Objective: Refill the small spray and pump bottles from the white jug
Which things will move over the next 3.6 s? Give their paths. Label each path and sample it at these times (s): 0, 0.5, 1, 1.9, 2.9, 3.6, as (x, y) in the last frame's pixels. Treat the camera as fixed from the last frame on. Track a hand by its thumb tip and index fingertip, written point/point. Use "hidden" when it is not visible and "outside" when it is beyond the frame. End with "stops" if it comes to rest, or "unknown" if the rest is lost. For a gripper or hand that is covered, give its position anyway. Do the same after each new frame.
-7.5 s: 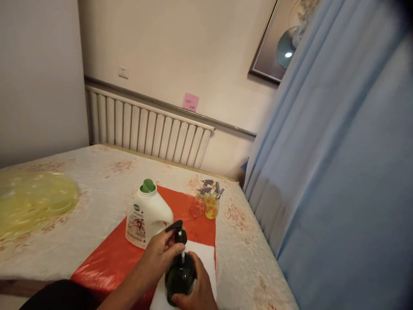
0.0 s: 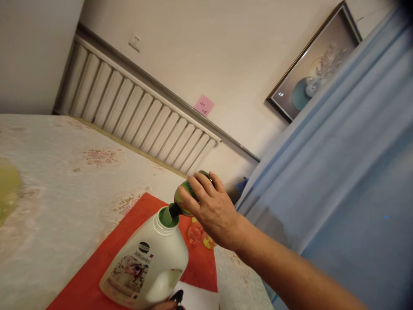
dark green round bottle: (192, 193) (193, 208) (215, 240) outside outside outside
black pump head with white tube: hidden hidden outside (220, 273) (219, 306) (228, 301)
right hand: (191, 201)/(180, 189) (197, 218)/(192, 191) (213, 259)/(217, 221) outside/(230, 299) outside outside

